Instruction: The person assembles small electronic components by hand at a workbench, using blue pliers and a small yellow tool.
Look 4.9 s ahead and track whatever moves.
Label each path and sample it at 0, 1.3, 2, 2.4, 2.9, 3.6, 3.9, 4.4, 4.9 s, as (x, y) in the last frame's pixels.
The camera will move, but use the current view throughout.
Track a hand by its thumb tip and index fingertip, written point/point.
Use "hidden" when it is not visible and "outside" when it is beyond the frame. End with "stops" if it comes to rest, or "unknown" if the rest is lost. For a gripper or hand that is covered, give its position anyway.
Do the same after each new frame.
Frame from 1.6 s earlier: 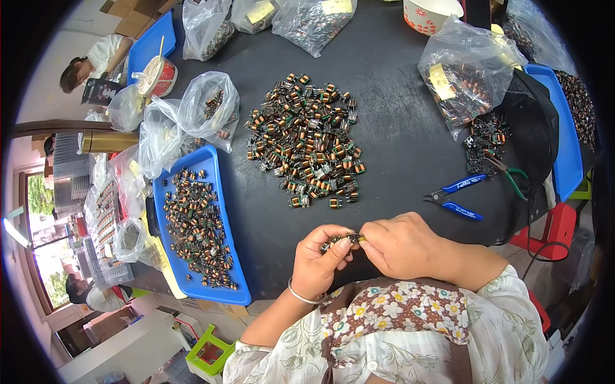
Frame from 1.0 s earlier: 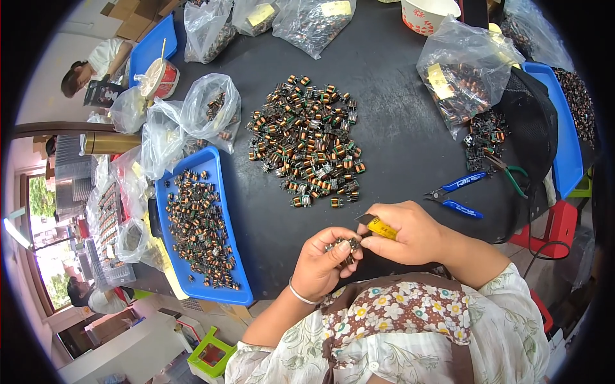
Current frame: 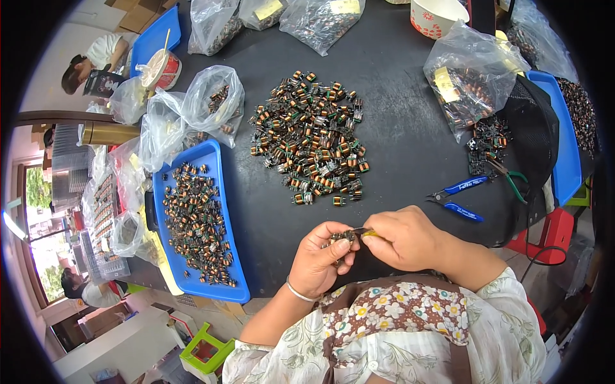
small yellow blade tool: (368, 233) (362, 233) (387, 176) (373, 193) (357, 211) (382, 188) (378, 199) (372, 209) (370, 212)
copper coil component: (303, 199) (303, 199) (303, 199) (303, 199) (298, 200) (325, 227) (330, 235) (340, 229) (345, 232)
left hand: (345, 241)/(349, 232) (343, 238)/(337, 229) (206, 239)/(196, 231) (279, 224)/(275, 208) (299, 207)/(296, 199) (326, 233)/(331, 215) (333, 240)/(333, 223) (340, 233)/(342, 223) (345, 236)/(347, 228)
right hand: (368, 239)/(376, 234) (366, 240)/(372, 237) (378, 181)/(373, 185) (358, 197)/(358, 187) (357, 219)/(362, 207) (362, 211)/(362, 197) (360, 223)/(359, 208) (370, 221)/(372, 207) (368, 218)/(369, 205)

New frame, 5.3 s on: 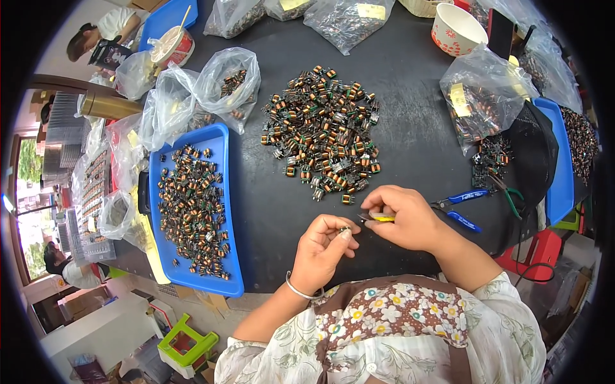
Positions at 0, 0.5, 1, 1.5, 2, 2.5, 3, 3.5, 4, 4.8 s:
small yellow blade tool: (381, 217) (375, 217) (370, 226) (369, 229) (370, 219) (365, 228) (367, 234) (367, 228) (374, 222) (385, 212)
copper coil component: (345, 230) (337, 235) (333, 236) (335, 237) hidden hidden hidden hidden hidden hidden
copper coil component: (366, 221) (348, 230) (348, 228) (351, 229) (351, 230) (353, 237) (355, 237) (352, 237) hidden hidden
small cluster of copper coil components: hidden hidden hidden hidden hidden hidden hidden hidden (360, 184) (356, 196)
left hand: (349, 233)/(347, 225) (351, 234)/(349, 222) (349, 232)/(346, 222) (347, 232)/(347, 224) (348, 235)/(353, 224) (345, 235)/(355, 227) (346, 238)/(355, 227) (344, 236)/(351, 226) (308, 203)/(309, 184) (358, 237)/(363, 221)
right hand: (372, 220)/(376, 212) (372, 226)/(373, 217) (372, 234)/(380, 233) (374, 236)/(382, 236) (376, 224)/(377, 220) (374, 232)/(372, 227) (373, 237)/(373, 232) (370, 228)/(368, 225) (374, 191)/(369, 172) (374, 228)/(380, 216)

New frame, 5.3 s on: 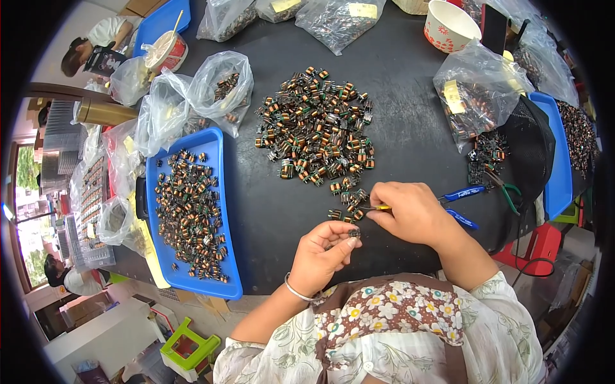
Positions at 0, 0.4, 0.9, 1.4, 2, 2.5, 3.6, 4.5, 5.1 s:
small yellow blade tool: (381, 207) (380, 207) (371, 227) (369, 228) (362, 231) (374, 226) (375, 227) (375, 214) (387, 193)
copper coil component: (354, 233) (352, 234) (354, 235) (353, 234) (351, 233) (353, 238) (355, 240) (287, 157) hidden
left hand: (351, 240)/(354, 229) (350, 239)/(352, 230) (353, 239)/(355, 231) (351, 240)/(352, 229) (348, 239)/(349, 228) (348, 239)/(361, 232) (346, 238)/(366, 234) (280, 162)/(286, 154) (311, 217)/(313, 206)
right hand: (376, 213)/(379, 201) (378, 219)/(379, 205) (376, 233)/(373, 228) (374, 235)/(375, 230) (372, 236)/(372, 230) (362, 246)/(356, 226) (363, 250)/(359, 225) (370, 222)/(367, 216) (385, 199)/(386, 190)

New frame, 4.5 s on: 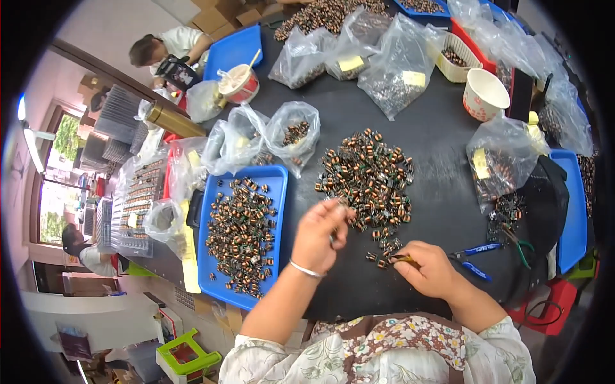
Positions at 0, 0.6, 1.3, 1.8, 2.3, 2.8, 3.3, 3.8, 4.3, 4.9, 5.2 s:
small yellow blade tool: (406, 258) (417, 242) (419, 248) (418, 251) (415, 253) (413, 252) (415, 254) (405, 263) (396, 268) (403, 270) (404, 241)
copper coil component: (371, 256) (371, 256) (366, 264) (373, 271) (375, 274) (378, 273) (379, 273) hidden hidden hidden hidden
copper coil component: hidden hidden (403, 256) (401, 262) (400, 265) (406, 257) (401, 263) (388, 272) (388, 272) (388, 278) (368, 292)
left hand: (338, 206)/(343, 200) (352, 255)/(356, 246) (366, 268)/(364, 256) (378, 275)/(378, 265) (384, 279)/(382, 268) (383, 278)/(383, 268) (383, 278)/(383, 269) (383, 274)/(386, 270) (381, 274)/(384, 268) (383, 280)/(385, 276) (375, 274)/(377, 278)
right hand: (401, 264)/(399, 259) (415, 247)/(417, 240) (406, 262)/(409, 247) (403, 268)/(405, 254) (400, 272)/(403, 258) (409, 264)/(413, 254) (403, 269)/(407, 258) (397, 272)/(400, 264) (399, 273)/(398, 269) (401, 274)/(402, 272) (404, 252)/(406, 238)

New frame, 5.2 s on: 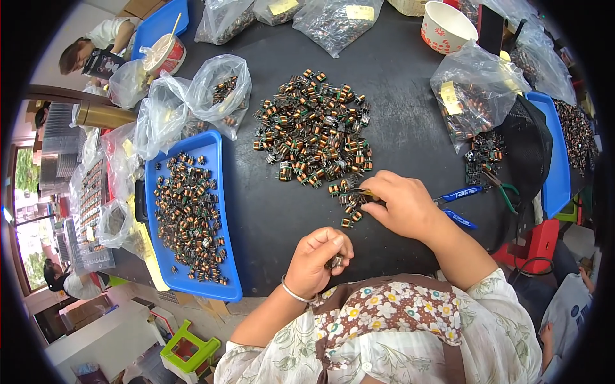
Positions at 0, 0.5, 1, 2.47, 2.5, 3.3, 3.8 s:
small yellow blade tool: (369, 194) (376, 200) (375, 200) (372, 227) (372, 227) (363, 227) (360, 233)
copper coil component: (346, 223) (354, 234) (352, 234) (353, 233) (353, 233) (352, 233) (351, 238)
left hand: (339, 239)/(343, 242) (355, 240)/(355, 228) (351, 240)/(352, 231) (348, 235)/(356, 230) (348, 235)/(356, 231) (341, 232)/(347, 230) (342, 236)/(346, 234)
right hand: (370, 206)/(371, 190) (362, 215)/(364, 205) (370, 209)/(373, 200) (362, 241)/(365, 224) (361, 242)/(365, 226) (366, 233)/(372, 230) (366, 239)/(372, 234)

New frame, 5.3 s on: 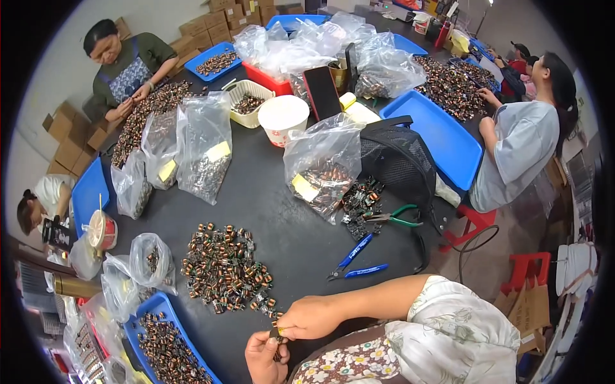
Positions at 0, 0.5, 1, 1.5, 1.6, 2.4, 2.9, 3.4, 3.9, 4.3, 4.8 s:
small yellow blade tool: (280, 331) (274, 318) (278, 318) (278, 316) (279, 321) (280, 324) (284, 327) (281, 317) (282, 326) (285, 327) (280, 316)
copper coil component: (275, 334) (282, 343) (257, 335) (271, 332) (272, 331) (274, 331) (279, 335) (274, 336) stops
left hand: (273, 336)/(275, 335) (275, 340)/(277, 328) (252, 340)/(249, 319) (266, 337)/(273, 323) (265, 337)/(273, 324) (269, 337)/(275, 324) (275, 340)/(277, 327) (266, 339)/(277, 327) (268, 339)/(275, 326) (267, 340)/(274, 326) (274, 340)/(270, 326)
right hand: (285, 334)/(291, 331) (280, 323)/(285, 320) (281, 322)/(285, 328) (281, 321)/(283, 316) (282, 324)/(289, 320) (286, 326)/(291, 321) (291, 328)/(295, 326) (283, 319)/(290, 322) (289, 327)/(292, 327) (294, 328)/(297, 324) (283, 318)/(285, 314)

